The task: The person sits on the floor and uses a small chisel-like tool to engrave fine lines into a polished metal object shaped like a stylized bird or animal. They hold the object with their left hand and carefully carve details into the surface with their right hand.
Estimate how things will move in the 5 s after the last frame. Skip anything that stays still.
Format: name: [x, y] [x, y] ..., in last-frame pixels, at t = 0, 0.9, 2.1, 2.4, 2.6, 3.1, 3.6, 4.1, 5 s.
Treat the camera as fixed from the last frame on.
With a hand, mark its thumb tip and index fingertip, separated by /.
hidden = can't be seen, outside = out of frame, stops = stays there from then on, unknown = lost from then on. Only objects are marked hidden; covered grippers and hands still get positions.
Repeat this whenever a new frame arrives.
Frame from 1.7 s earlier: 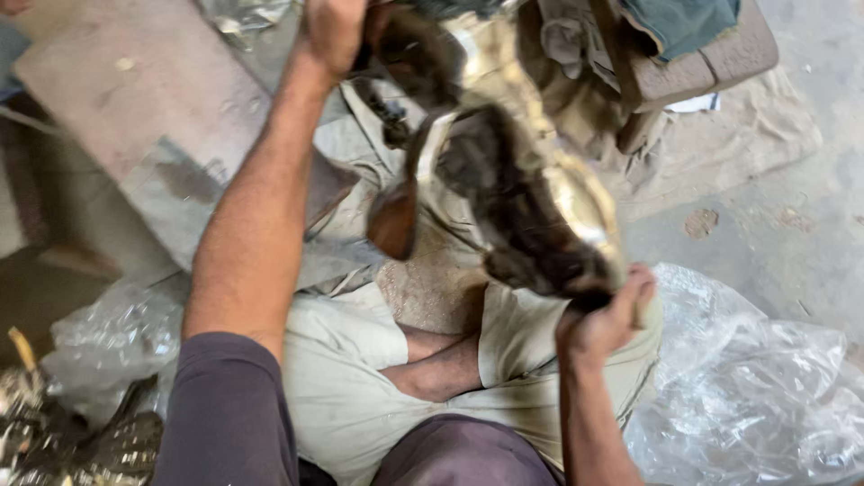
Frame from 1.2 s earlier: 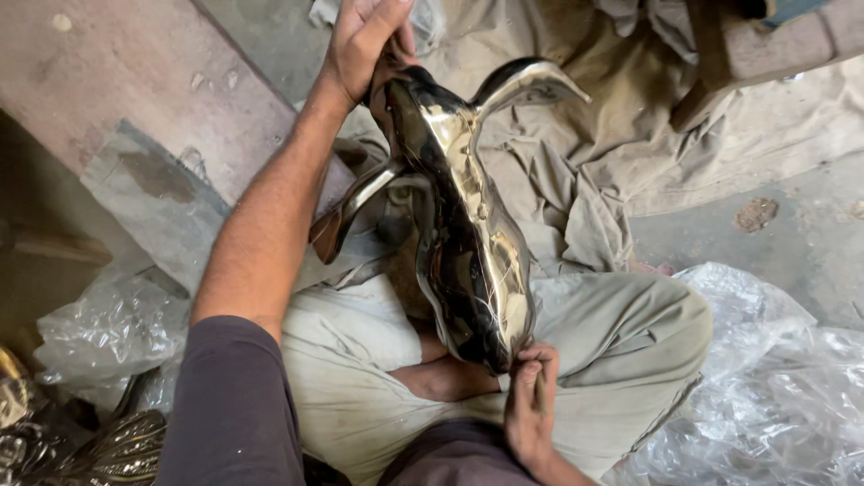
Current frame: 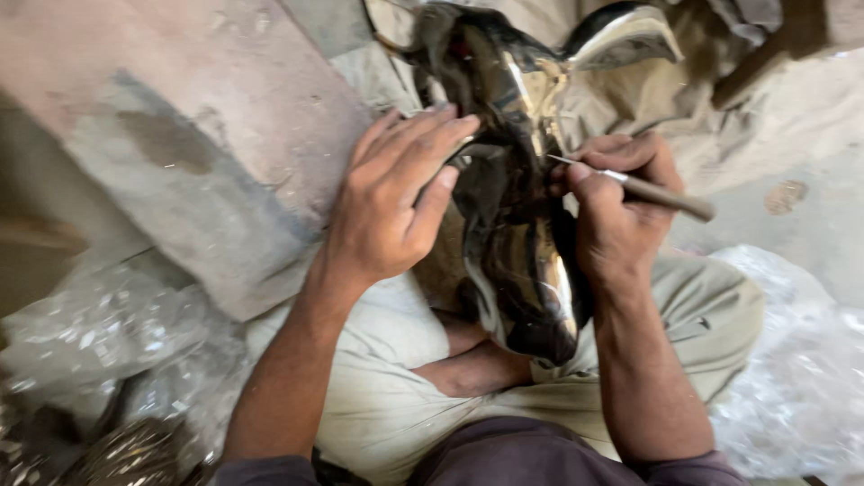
polished metal animal sculpture: [513, 169] [458, 133] [446, 147] [445, 152] [444, 154] [436, 155] [434, 154] [431, 139] [416, 125]
wooden-handled engraving tool: [635, 188] [602, 202] [583, 220] [576, 237] [566, 247] [544, 255] [531, 261] stops
left hand: [447, 171]/[467, 125] [426, 163]/[441, 114] [422, 163]/[436, 119] [420, 168]/[434, 123] [420, 168]/[432, 121] [423, 169]/[429, 125] [425, 171]/[428, 126] [427, 168]/[433, 126] [431, 165]/[427, 116]
right hand: [580, 169]/[602, 170] [566, 178]/[581, 181] [539, 192]/[554, 203] [539, 204]/[558, 215] [534, 208]/[559, 224] [519, 215]/[535, 228] [505, 222]/[514, 234] [495, 225]/[510, 238] [487, 238]/[504, 242]

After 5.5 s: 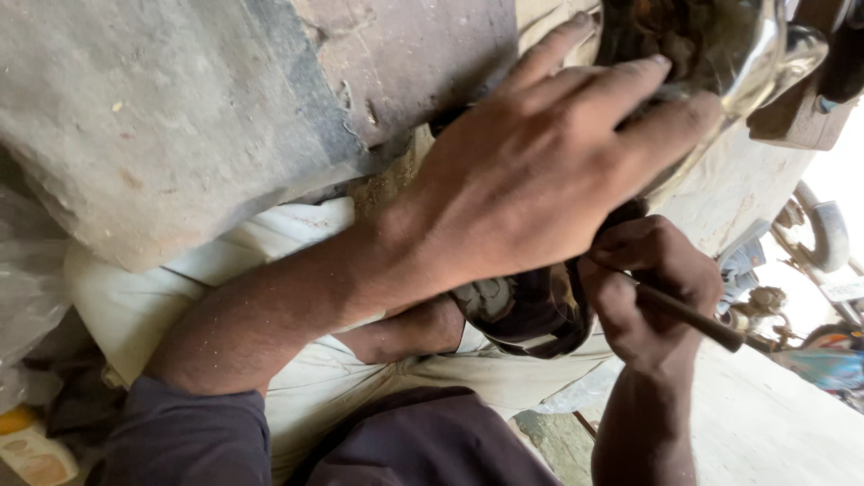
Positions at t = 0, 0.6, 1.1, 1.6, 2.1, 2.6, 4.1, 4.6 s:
polished metal animal sculpture: [661, 115] [668, 165] [637, 156] [627, 157] [633, 164] [643, 162] [623, 166] [621, 161]
wooden-handled engraving tool: [664, 302] [737, 194] [752, 165] [752, 151] [735, 157] [715, 161] [667, 179] [658, 180]
left hand: [652, 141]/[708, 98] [581, 160]/[623, 77] [568, 162]/[589, 75] [555, 159]/[580, 80] [571, 162]/[589, 86] [585, 162]/[598, 90] [571, 158]/[581, 84] [569, 156]/[572, 86]
right hand: [605, 267]/[612, 276] [698, 178]/[709, 176] [704, 149]/[720, 149] [710, 140]/[718, 142] [696, 148]/[702, 156] [667, 164]/[685, 163] [625, 183]/[646, 178] [621, 186]/[636, 183]

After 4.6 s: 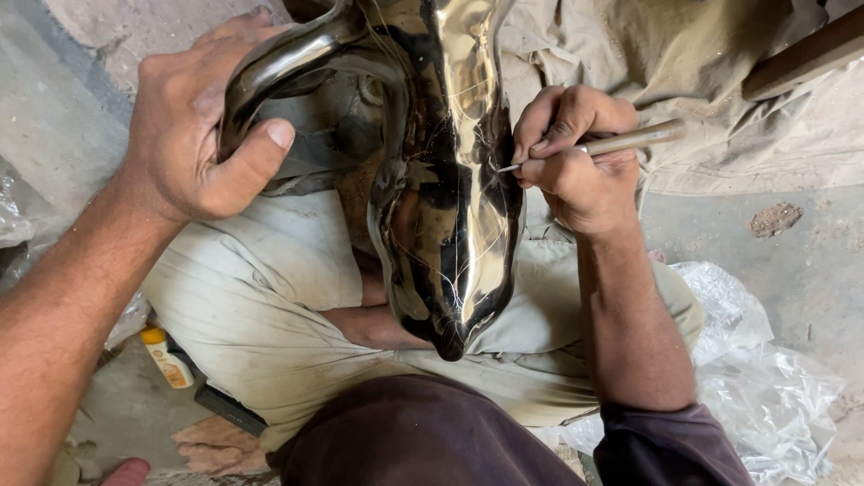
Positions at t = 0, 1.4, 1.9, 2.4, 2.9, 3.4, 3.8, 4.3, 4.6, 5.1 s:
polished metal animal sculpture: [448, 128] [444, 128] [450, 140] [428, 173] [408, 186] [436, 188] [452, 190] [455, 168] stops
wooden-handled engraving tool: [591, 149] [599, 196] [696, 232] [718, 408] [685, 409] [570, 343] [575, 308] [575, 306] [573, 311] [564, 332]
left hand: [277, 128]/[296, 54] [279, 120]/[292, 50] [268, 144]/[280, 48] [255, 149]/[270, 90] [275, 150]/[265, 58] [301, 128]/[290, 73] [305, 143]/[298, 94] [302, 130]/[299, 83] [305, 122]/[300, 80] [306, 116]/[298, 83]
right hand: [531, 163]/[553, 156] [537, 206]/[560, 201] [640, 208]/[647, 233] [698, 370]/[704, 379] [663, 370]/[671, 378] [529, 324]/[536, 318] [525, 286]/[541, 288] [529, 286]/[544, 294] [527, 290]/[538, 300] [523, 306]/[531, 317]

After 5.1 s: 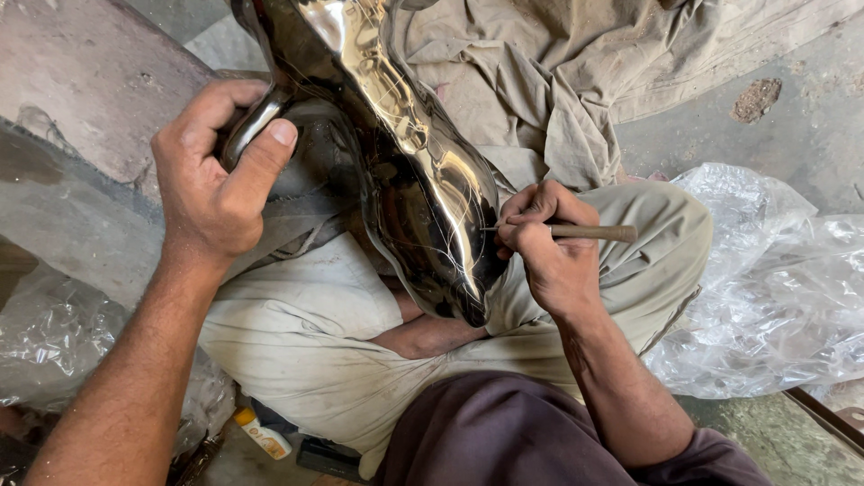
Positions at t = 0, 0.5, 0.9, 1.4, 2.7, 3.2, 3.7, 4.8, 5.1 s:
polished metal animal sculpture: [402, 128] [391, 128] [388, 122] [386, 122] hidden hidden [380, 151] [394, 135] [387, 134]
wooden-handled engraving tool: [562, 231] [557, 256] [552, 269] [546, 279] [514, 223] [528, 218] [534, 199] [542, 222] [538, 226]
left hand: [282, 131]/[276, 121] [283, 126]/[277, 117] [278, 123]/[270, 108] [271, 119]/[268, 103] unknown
right hand: [517, 225]/[528, 231] [512, 240]/[528, 246] [508, 250]/[521, 255] [498, 258]/[516, 262] [462, 230]/[481, 228] [482, 231]/[498, 235] [492, 219]/[507, 214] [498, 207]/[508, 210] [493, 214]/[503, 216]

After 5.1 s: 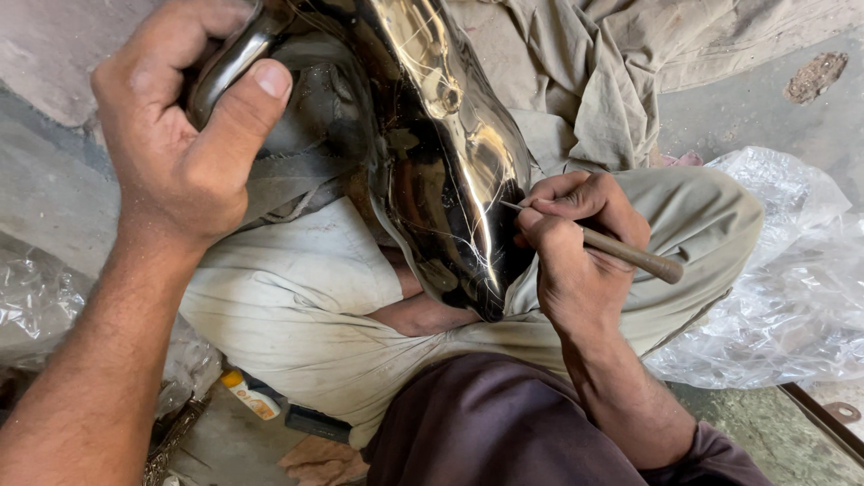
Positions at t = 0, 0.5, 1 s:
polished metal animal sculpture: [425, 94] [428, 101] [428, 112]
wooden-handled engraving tool: [594, 239] [589, 256] [589, 251]
left hand: [269, 72]/[259, 60] [274, 74]/[256, 91] [274, 84]/[258, 107]
right hand: [540, 214]/[552, 219] [527, 230]/[547, 242] [518, 236]/[542, 240]

